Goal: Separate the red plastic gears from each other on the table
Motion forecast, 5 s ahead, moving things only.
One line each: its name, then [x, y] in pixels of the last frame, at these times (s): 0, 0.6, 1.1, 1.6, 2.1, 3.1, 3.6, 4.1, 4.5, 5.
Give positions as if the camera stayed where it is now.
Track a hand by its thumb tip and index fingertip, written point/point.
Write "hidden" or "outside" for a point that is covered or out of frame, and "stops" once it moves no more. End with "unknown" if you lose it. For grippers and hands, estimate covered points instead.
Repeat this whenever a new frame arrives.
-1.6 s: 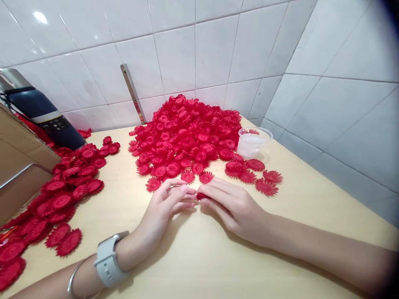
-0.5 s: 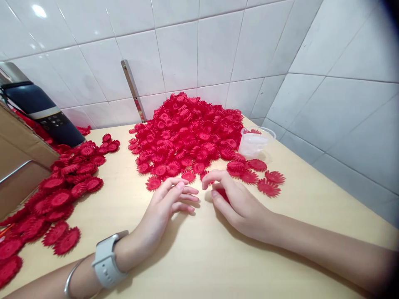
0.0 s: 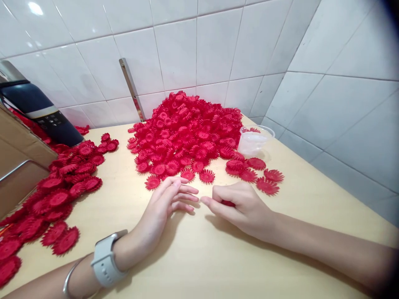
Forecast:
red plastic gear stack: [228, 203] [220, 195] [215, 194] [211, 192] [213, 195] [213, 199] [213, 201] [198, 204] [206, 218] [210, 190]
left hand: [182, 180]/[190, 186] [181, 179]/[192, 187] [183, 180]/[192, 187] [182, 181]/[190, 186] [182, 181]/[190, 186] [182, 181]/[191, 186] [194, 193]/[194, 189] [206, 211]/[207, 194] [215, 244]/[206, 189] [185, 184]/[188, 178]
right hand: [205, 200]/[232, 213] [210, 193]/[199, 192] [207, 195]/[225, 216] [209, 200]/[196, 189] [210, 196]/[213, 211] [207, 203]/[198, 203] [211, 215]/[200, 198] [209, 216]/[205, 213] [199, 233]/[193, 218] [211, 196]/[196, 181]

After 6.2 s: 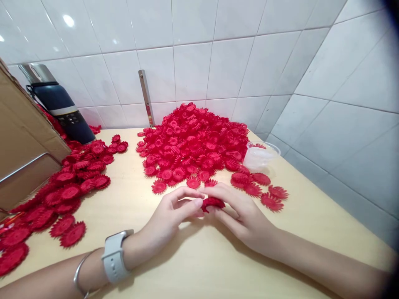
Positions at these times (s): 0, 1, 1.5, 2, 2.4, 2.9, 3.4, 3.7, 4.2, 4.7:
red plastic gear stack: [212, 203] [197, 213] [207, 219] [196, 211] [204, 202] [207, 210] [205, 206] [205, 212] [212, 200] [212, 196]
red plastic gear: hidden hidden hidden hidden hidden hidden hidden hidden [192, 201] [207, 231]
left hand: [205, 202]/[207, 201] [208, 213]/[210, 221] [215, 225]/[220, 224] [206, 207]/[206, 219] [212, 215]/[210, 193] [215, 226]/[216, 199] [212, 222]/[209, 200] [201, 218]/[204, 224] [184, 206]/[184, 210] [197, 217]/[201, 212]
right hand: [214, 206]/[203, 203] [207, 221]/[204, 198] [210, 223]/[198, 217] [202, 229]/[199, 191] [212, 216]/[213, 198] [209, 216]/[213, 213] [209, 218]/[214, 222] [212, 223]/[216, 226] [220, 204]/[226, 206] [219, 204]/[223, 210]

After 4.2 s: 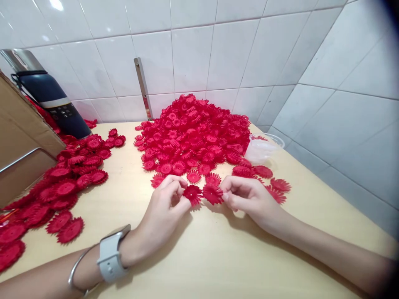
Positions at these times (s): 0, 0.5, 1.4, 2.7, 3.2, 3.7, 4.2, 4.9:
red plastic gear stack: [213, 194] [213, 190] [208, 207] [206, 199] [210, 206] [205, 198] [210, 202] [210, 203]
red plastic gear: [193, 195] [201, 228] stops
left hand: [184, 200]/[183, 205] [197, 211]/[201, 206] [216, 221]/[213, 198] [209, 209]/[207, 196] [207, 210]/[209, 204] [207, 206]/[200, 205] [210, 210]/[210, 209] [213, 216]/[212, 214]
right hand: [222, 197]/[227, 200] [220, 197]/[225, 204] [210, 204]/[215, 213] [210, 205]/[211, 212] [210, 206]/[210, 210] [211, 202]/[212, 203] [213, 211]/[212, 212] [215, 217]/[214, 212]

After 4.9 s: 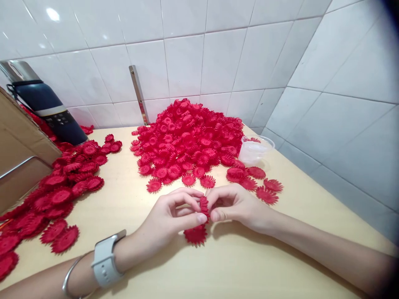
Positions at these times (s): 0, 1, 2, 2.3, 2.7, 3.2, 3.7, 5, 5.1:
red plastic gear stack: [204, 207] [208, 202] [202, 203] [202, 205] [204, 207] [213, 200] [222, 186] [205, 210] [205, 208]
red plastic gear: [196, 233] [196, 233] [196, 233] [196, 233] [196, 233] [196, 233] [196, 233] [195, 222] [195, 220]
small red plastic gear: hidden [195, 204] [175, 187] stops
red plastic gear: hidden hidden hidden hidden hidden [198, 200] [187, 197] [181, 208] [181, 208]
left hand: [207, 220]/[205, 217] [191, 198]/[193, 208] [205, 210]/[205, 214] [203, 210]/[204, 215] [203, 211]/[203, 216] [194, 199]/[191, 208] [184, 196]/[178, 203] [201, 208]/[203, 215] [200, 208]/[201, 214]
right hand: [208, 220]/[208, 216] [214, 207]/[221, 207] [204, 210]/[206, 213] [203, 210]/[206, 214] [206, 209]/[211, 212] [222, 200]/[230, 201] [225, 184]/[233, 189] [206, 208]/[218, 228] [206, 206]/[218, 223]

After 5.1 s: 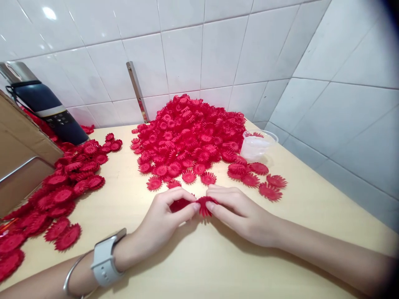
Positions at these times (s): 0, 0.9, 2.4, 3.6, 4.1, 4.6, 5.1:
red plastic gear stack: [205, 206] [207, 213] [209, 219] [218, 188] [208, 197] [208, 191] [211, 186]
red plastic gear: [195, 218] [193, 200] [193, 200] [193, 200] [193, 200] [195, 198] [197, 198]
left hand: [200, 206]/[201, 212] [204, 213]/[205, 215] [209, 224]/[207, 224] [186, 186]/[184, 198] [205, 207]/[203, 206] [197, 196]/[196, 209] [199, 202]/[199, 204]
right hand: [206, 203]/[219, 221] [207, 207]/[218, 229] [203, 215]/[222, 237] [219, 188]/[236, 206] [202, 203]/[213, 218] [209, 190]/[216, 205] [215, 195]/[196, 181]

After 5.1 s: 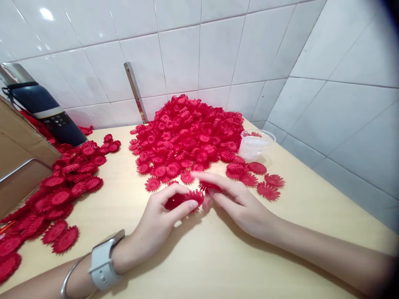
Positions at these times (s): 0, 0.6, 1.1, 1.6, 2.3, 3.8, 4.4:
red plastic gear stack: [209, 187] [202, 203] [204, 202] [204, 217] [204, 207] [199, 200] [207, 210]
left hand: [196, 202]/[197, 204] [193, 210]/[196, 197] [193, 202]/[191, 205] [204, 218]/[201, 226] [198, 205]/[196, 219] [197, 199]/[196, 212] [203, 212]/[206, 220]
right hand: [213, 195]/[194, 182] [203, 201]/[206, 213] [201, 203]/[210, 225] [200, 218]/[216, 236] [209, 200]/[221, 223] [200, 202]/[194, 209] [200, 213]/[212, 234]

